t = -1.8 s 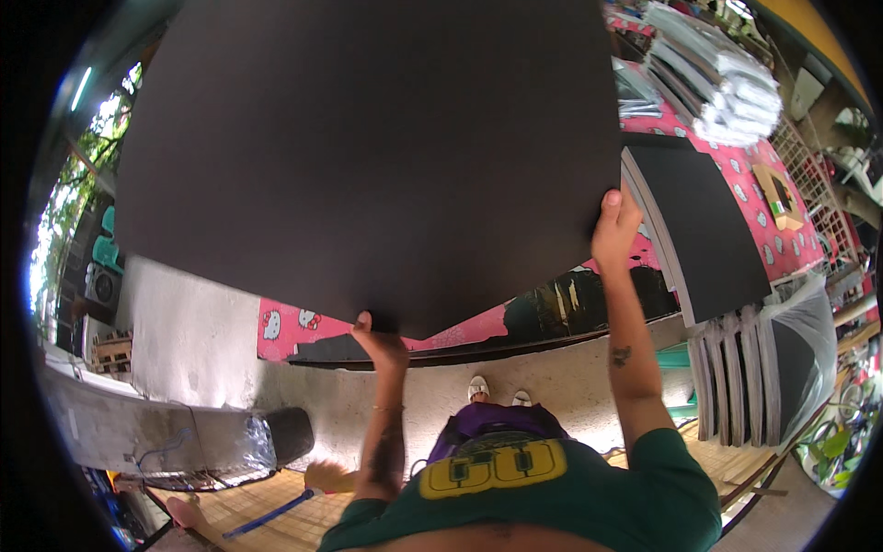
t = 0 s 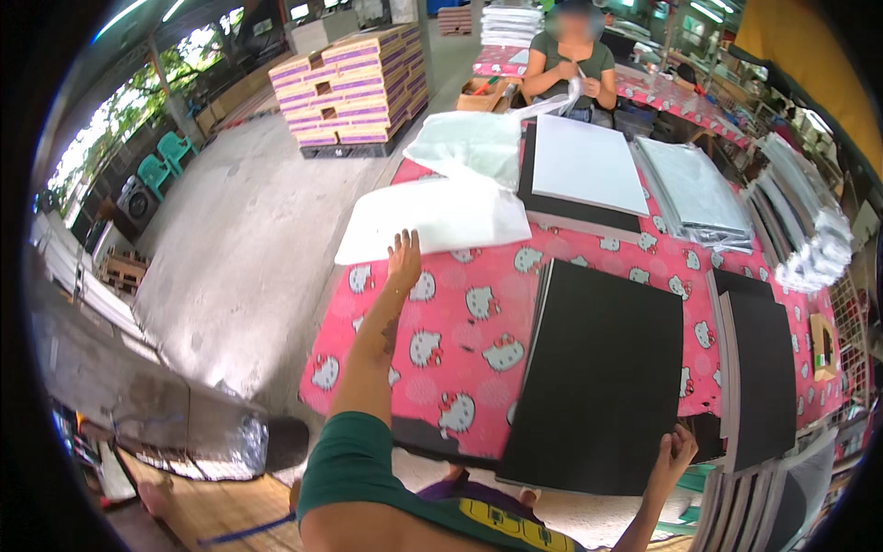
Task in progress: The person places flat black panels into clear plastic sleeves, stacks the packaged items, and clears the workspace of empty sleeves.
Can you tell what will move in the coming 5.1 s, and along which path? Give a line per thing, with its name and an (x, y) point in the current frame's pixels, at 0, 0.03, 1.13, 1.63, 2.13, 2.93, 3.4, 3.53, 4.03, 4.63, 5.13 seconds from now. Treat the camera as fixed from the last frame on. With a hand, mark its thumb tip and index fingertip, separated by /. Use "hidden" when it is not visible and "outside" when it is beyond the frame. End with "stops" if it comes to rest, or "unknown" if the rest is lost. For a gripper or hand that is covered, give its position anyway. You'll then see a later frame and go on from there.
white plastic bag: (432, 218) (432, 218) (357, 386) (146, 397) (223, 470) (107, 460) (124, 462) (120, 468) (117, 451) (115, 441) (124, 447)
left hand: (412, 254)/(411, 237) (410, 250)/(411, 236) (285, 311)/(289, 317) (89, 393)/(84, 380) (203, 426)/(211, 423) unknown
right hand: (669, 436)/(680, 426) (661, 435)/(672, 424) (443, 361)/(457, 347) (391, 343)/(407, 293) (242, 396)/(236, 404) (148, 424)/(155, 432) (155, 443)/(161, 450) (145, 457)/(151, 468) (156, 435)/(164, 446) (224, 434)/(220, 423) (436, 343)/(442, 328)

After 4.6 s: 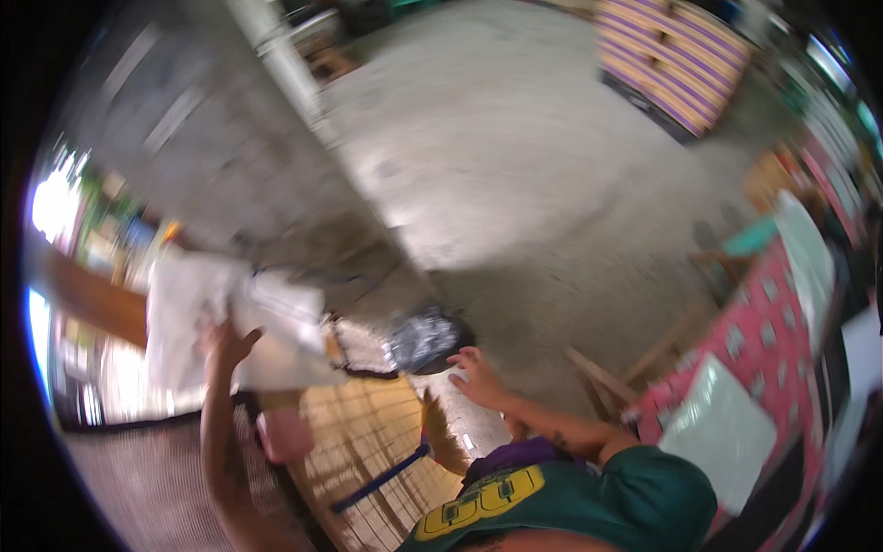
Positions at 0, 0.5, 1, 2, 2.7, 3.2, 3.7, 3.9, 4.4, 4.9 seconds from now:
white plastic bag: (235, 324) (247, 340) stops
pack of clear plastic sleeves: (717, 431) (709, 434) (708, 422) (805, 431) (769, 389) (762, 381) (740, 396) (688, 428) (679, 445) (677, 462)
thin plastic tie strip: hidden hidden (738, 452) (760, 497) outside (599, 384) (389, 306) (427, 332) hidden hidden
left hand: (262, 331)/(227, 291) (678, 412)/(702, 396) (756, 441)/(769, 410) unknown
right hand: (451, 378)/(451, 360) (736, 443)/(746, 434) (746, 460)/(760, 450) (763, 493)/(778, 485) (756, 550)/(755, 544) (738, 428)/(759, 400) (710, 456)/(716, 435) (672, 475)/(683, 457) (688, 474)/(701, 460) (690, 475)/(694, 472)

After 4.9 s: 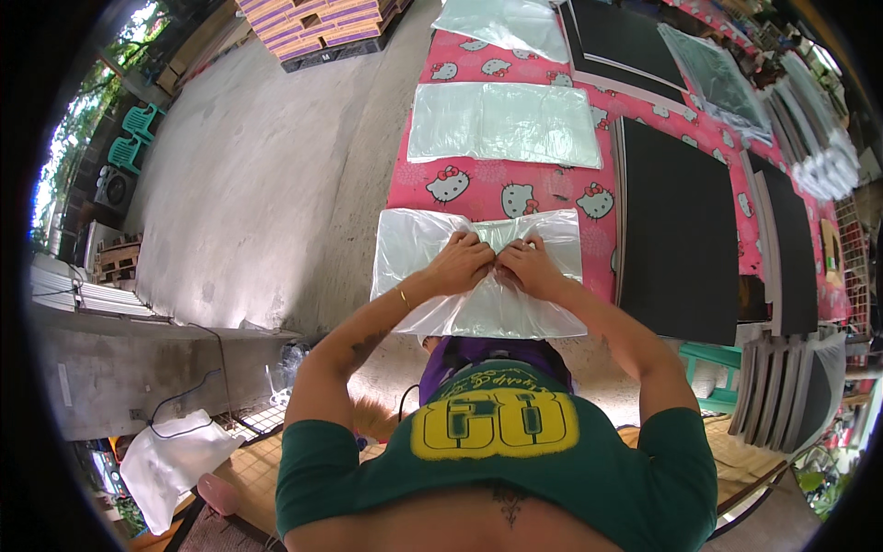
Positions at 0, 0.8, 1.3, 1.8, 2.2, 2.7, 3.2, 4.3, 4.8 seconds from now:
pack of clear plastic sleeves: (479, 273) (487, 235) (497, 256) (505, 242) (508, 252) (457, 151) (493, 170) (523, 151) (425, 207)
crumpled clear plastic wrapper: hidden hidden hidden hidden (520, 192) (490, 335) (464, 300) (285, 379) (285, 379)
left hand: (488, 268)/(489, 263) (433, 246)/(429, 240) (484, 264)/(481, 257) (496, 251)/(485, 238) (494, 221)/(496, 212) (369, 84)/(388, 71) (443, 300)/(445, 265) (263, 314)/(252, 305) (399, 137)/(409, 84)
right hand: (503, 271)/(503, 265) (511, 237)/(523, 234) (527, 242)/(528, 236) (540, 208)/(546, 182) (535, 186)/(524, 171) (509, 316)/(498, 293) (473, 291)/(463, 271) (536, 108)/(536, 86) (506, 179)/(511, 124)

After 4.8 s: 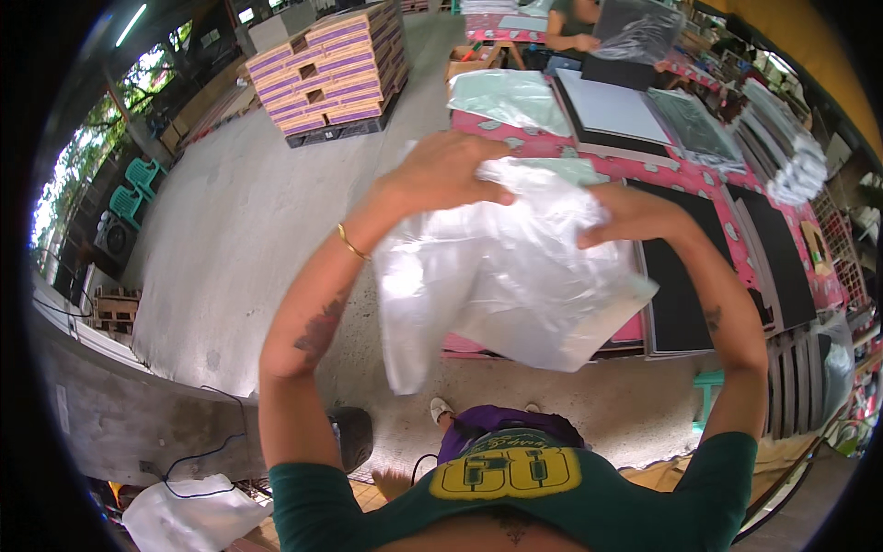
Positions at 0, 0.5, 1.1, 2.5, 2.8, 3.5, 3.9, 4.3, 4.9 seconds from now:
stack of black panels: (683, 276) (683, 276) (683, 276) (683, 276) (683, 276) (697, 273) (747, 297) stops
pack of clear plastic sleeves: (510, 255) (585, 401) (559, 297) (539, 254) stops
clear plastic sleeve: hidden hidden hidden (612, 345) (683, 312) (685, 341) (712, 359) (735, 347) (720, 383)
left hand: (500, 197)/(496, 157) (487, 356)/(489, 340) (531, 201)/(489, 175) (586, 319)/(581, 316) (450, 258)/(446, 260) (629, 332)/(613, 337) (651, 333)/(635, 326) (719, 332)/(715, 334) (705, 360)/(706, 340)
right hand: (575, 226)/(568, 188) (648, 304)/(628, 286) (654, 204)/(644, 196) (654, 323)/(645, 319) (778, 318)/(769, 314) (727, 326)/(718, 324) (754, 352)/(745, 348) (744, 363)/(742, 353) (749, 376)/(748, 369)

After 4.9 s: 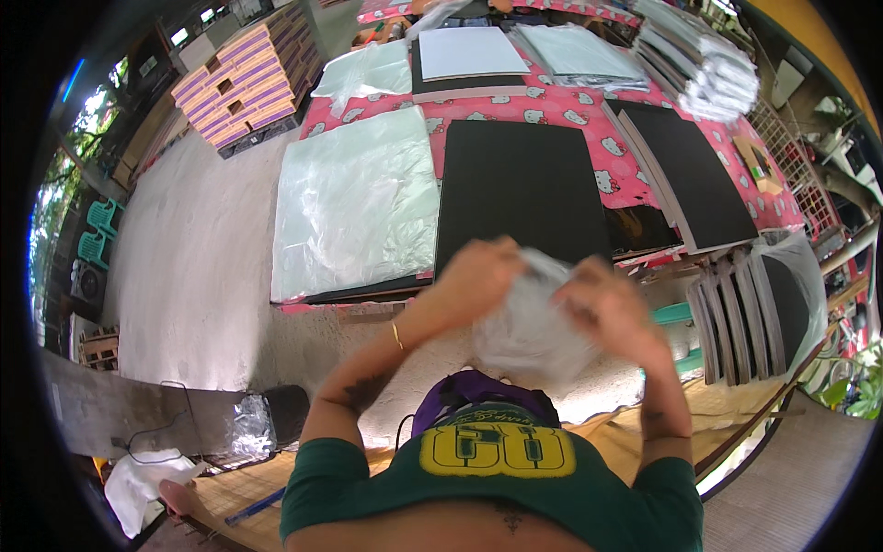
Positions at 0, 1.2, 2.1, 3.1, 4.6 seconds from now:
clear plastic sleeve: (535, 320) (549, 304) (541, 303) (531, 77) (693, 173)
black and white flat panel: (521, 197) (521, 197) (536, 214) (523, 98) (687, 176)
left hand: (506, 288)/(509, 263) (413, 283)/(434, 280) (440, 299)/(435, 272) (424, 162)/(428, 158) (601, 166)/(598, 169)
right hand: (587, 312)/(583, 302) (635, 307)/(613, 313) (612, 310)/(626, 287) (607, 192)/(607, 191) (710, 246)/(707, 247)

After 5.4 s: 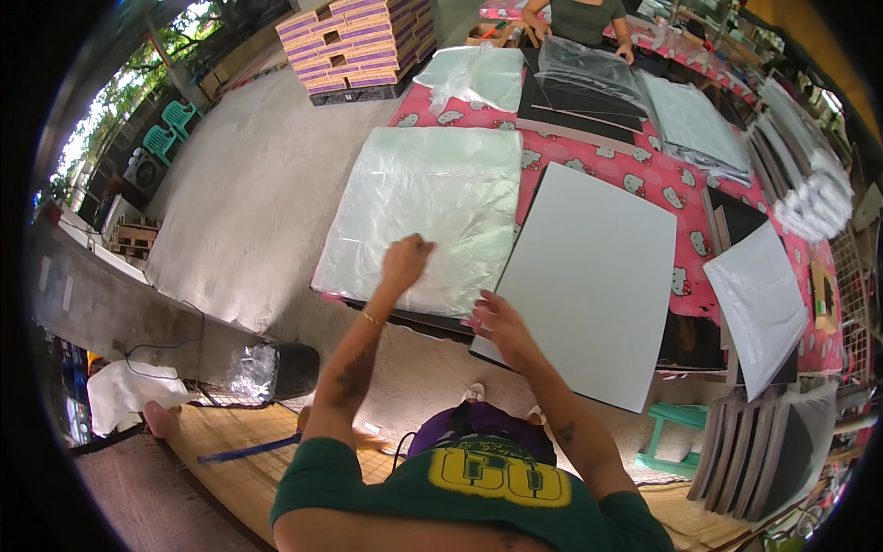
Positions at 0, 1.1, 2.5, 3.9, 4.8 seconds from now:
clear plastic sleeve: (435, 248) (539, 298) (635, 401) (542, 420) (536, 402)
black and white flat panel: (586, 280) (586, 280) (586, 280) (586, 280) (579, 305)
left hand: (431, 246)/(421, 250) (563, 275)/(565, 260) (517, 398)/(519, 390) (426, 359)/(444, 349) (441, 358)/(446, 348)
right hand: (485, 305)/(481, 295) (588, 314)/(576, 298) (749, 379)/(737, 360) (632, 456)/(621, 433) (625, 430)/(632, 424)

